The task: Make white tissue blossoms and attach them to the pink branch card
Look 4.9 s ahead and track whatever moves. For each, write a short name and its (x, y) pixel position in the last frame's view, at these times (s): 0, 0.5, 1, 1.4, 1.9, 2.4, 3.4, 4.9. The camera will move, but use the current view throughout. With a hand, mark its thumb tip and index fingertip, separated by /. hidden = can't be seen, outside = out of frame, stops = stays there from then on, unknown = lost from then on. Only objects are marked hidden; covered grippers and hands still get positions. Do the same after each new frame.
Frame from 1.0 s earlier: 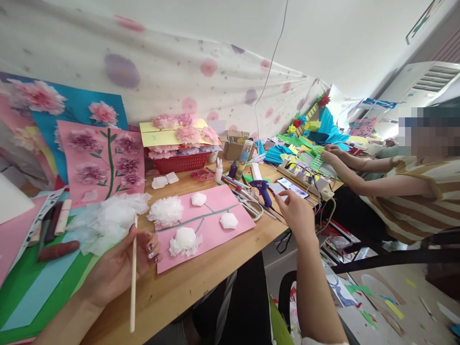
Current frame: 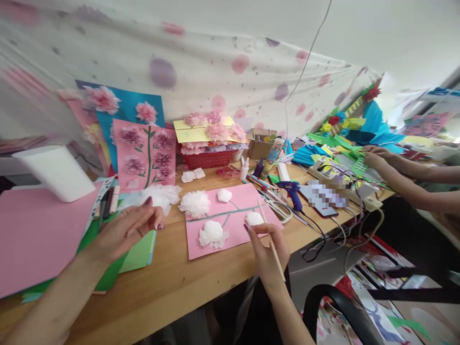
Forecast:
wooden stick: (272, 242) (263, 226) (259, 225) (257, 225) (246, 236) (232, 246) (225, 262) (239, 254)
small white tissue piece: hidden hidden hidden hidden (177, 207) (190, 222) (191, 231) (194, 240)
left hand: (151, 204)/(128, 236) (138, 186)/(140, 180) (141, 187)/(143, 170) (140, 189)/(142, 170) (173, 212)/(173, 196) (189, 228)/(189, 216) (192, 230)/(192, 222) (193, 249)/(198, 226)
right hand: (251, 227)/(254, 231) (251, 224)/(253, 225) (249, 225)/(249, 224) (247, 225)/(247, 223) (253, 230)/(237, 224) (243, 238)/(226, 242) (235, 255)/(218, 257) (249, 238)/(233, 254)

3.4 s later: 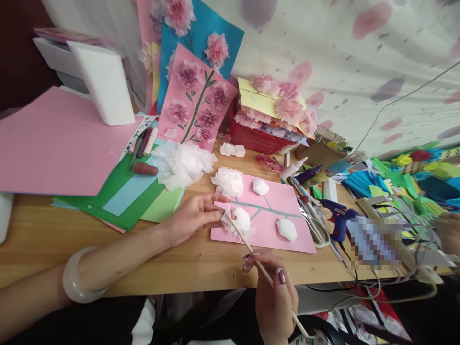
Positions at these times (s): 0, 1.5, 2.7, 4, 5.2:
wooden stick: (264, 272) (277, 267) (277, 268) (276, 275) (270, 279)
small white tissue piece: (226, 213) (230, 226) (229, 229) (238, 227) (239, 225)
left hand: (230, 213)/(228, 203) (228, 237)/(236, 211) (231, 227)/(235, 212) (230, 222)/(252, 212) (225, 225)/(237, 201)
right hand: (280, 271)/(257, 261) (297, 256)/(270, 263) (300, 261)/(274, 267) (281, 268)/(261, 269) (273, 269)/(253, 266)

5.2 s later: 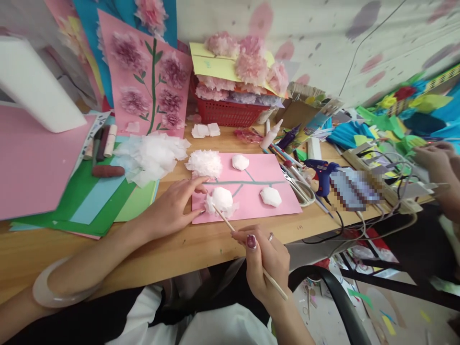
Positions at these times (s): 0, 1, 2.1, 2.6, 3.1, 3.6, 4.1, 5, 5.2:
wooden stick: (247, 246) (226, 256) (279, 236) (272, 253) (255, 300) (255, 234) (240, 248) (236, 252) (248, 247)
small white tissue piece: (211, 204) (204, 210) hidden hidden hidden hidden hidden hidden hidden
small white tissue piece: hidden hidden hidden hidden (162, 151) (199, 195) (196, 196) (195, 196) (197, 200)
left hand: (204, 207)/(212, 181) (201, 209)/(209, 179) (156, 155)/(158, 150) (165, 159)/(170, 157) (169, 151)/(170, 152) (196, 193)/(198, 185) (196, 195)/(195, 183) (196, 194)/(198, 184) (199, 200)/(200, 184)
right hand: (248, 237)/(230, 238) (222, 241)/(218, 255) (283, 223)/(267, 218) unknown

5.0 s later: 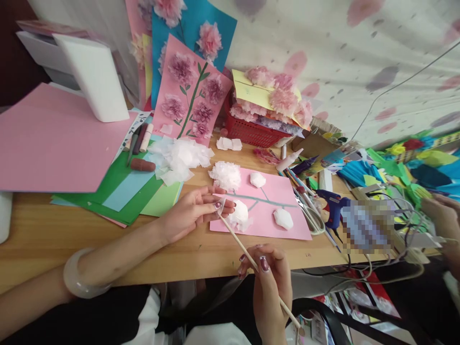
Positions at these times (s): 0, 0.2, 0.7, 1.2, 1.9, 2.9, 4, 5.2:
wooden stick: (257, 267) (269, 265) (268, 263) (278, 266) (268, 269) (275, 268) (254, 265) (257, 261)
small white tissue piece: (221, 205) (223, 209) (221, 219) (221, 209) (229, 210) (237, 214) (242, 220) (247, 227)
left hand: (224, 204)/(225, 194) (226, 209)/(227, 195) (226, 222)/(234, 198) (226, 212)/(227, 195) (229, 208)/(230, 191) (228, 217)/(242, 211) (216, 214)/(228, 190) (214, 214)/(225, 197)
right hand: (264, 260)/(259, 254) (278, 259)/(278, 252) (276, 254)/(272, 248) (286, 257)/(284, 251) (261, 258)/(269, 243) (266, 260)/(276, 240) (253, 258)/(244, 265) (251, 251)/(253, 263)

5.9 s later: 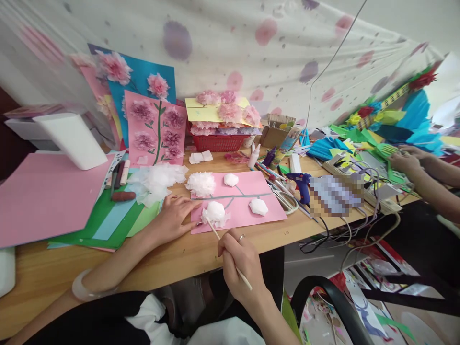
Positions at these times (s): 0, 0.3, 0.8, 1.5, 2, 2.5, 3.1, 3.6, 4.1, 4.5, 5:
wooden stick: (228, 252) (229, 259) (241, 242) (240, 245) (245, 235) (237, 235) (243, 234) (237, 238) (241, 240) (246, 239) (263, 241)
small white tissue piece: hidden hidden (149, 198) (151, 192) (199, 207) (195, 217) (196, 217) (195, 220) (200, 217) (205, 216) (212, 212)
left hand: (197, 220)/(203, 205) (198, 220)/(203, 207) (139, 194)/(141, 195) (147, 189)/(143, 191) (194, 209)/(197, 197) (195, 217)/(200, 203) (195, 219)/(199, 203) (196, 219)/(200, 203) (199, 228)/(200, 203) (204, 217)/(203, 203) (205, 215)/(210, 213)
right hand: (229, 249)/(222, 261) (229, 254)/(222, 271) (244, 239)/(236, 250) (241, 240)/(233, 254) (246, 232)/(245, 245) (240, 234)/(238, 246) (246, 233)/(242, 245) (239, 237)/(236, 250) (243, 238)/(240, 250) (247, 237)/(246, 250) (261, 239)/(259, 250)

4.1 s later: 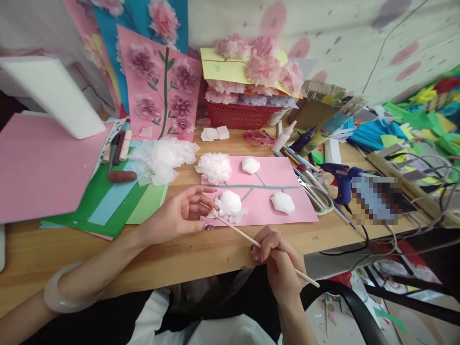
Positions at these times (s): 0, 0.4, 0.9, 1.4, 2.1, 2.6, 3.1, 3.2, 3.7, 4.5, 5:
wooden stick: (265, 249) (272, 249) (294, 255) (272, 254) (248, 259) (234, 266) (252, 291) (256, 284) (273, 282) (268, 303) (258, 258)
small white tissue piece: (213, 213) (220, 211) (228, 206) (225, 206) (225, 207) (220, 215) hidden hidden hidden hidden hidden
small white tissue piece: hidden hidden hidden hidden hidden hidden hidden hidden hidden (154, 177) (185, 181)
left hand: (211, 227)/(214, 194) (218, 213)/(218, 193) (219, 209)/(226, 208) (216, 209)/(226, 208) (208, 211)/(214, 186) (210, 212)/(216, 185) (209, 212)/(216, 189) (211, 216)/(221, 202) (184, 179)/(185, 189) (150, 175)/(148, 177) (176, 187)/(182, 171)
right hand: (268, 246)/(265, 265) (274, 246)/(273, 265) (290, 250)/(290, 267) (269, 246)/(263, 263) (247, 251)/(239, 264) (230, 257)/(224, 270) (250, 273)/(235, 269) (254, 263)/(244, 249) (289, 264)/(255, 275) (283, 281)/(250, 298) (265, 250)/(247, 261)

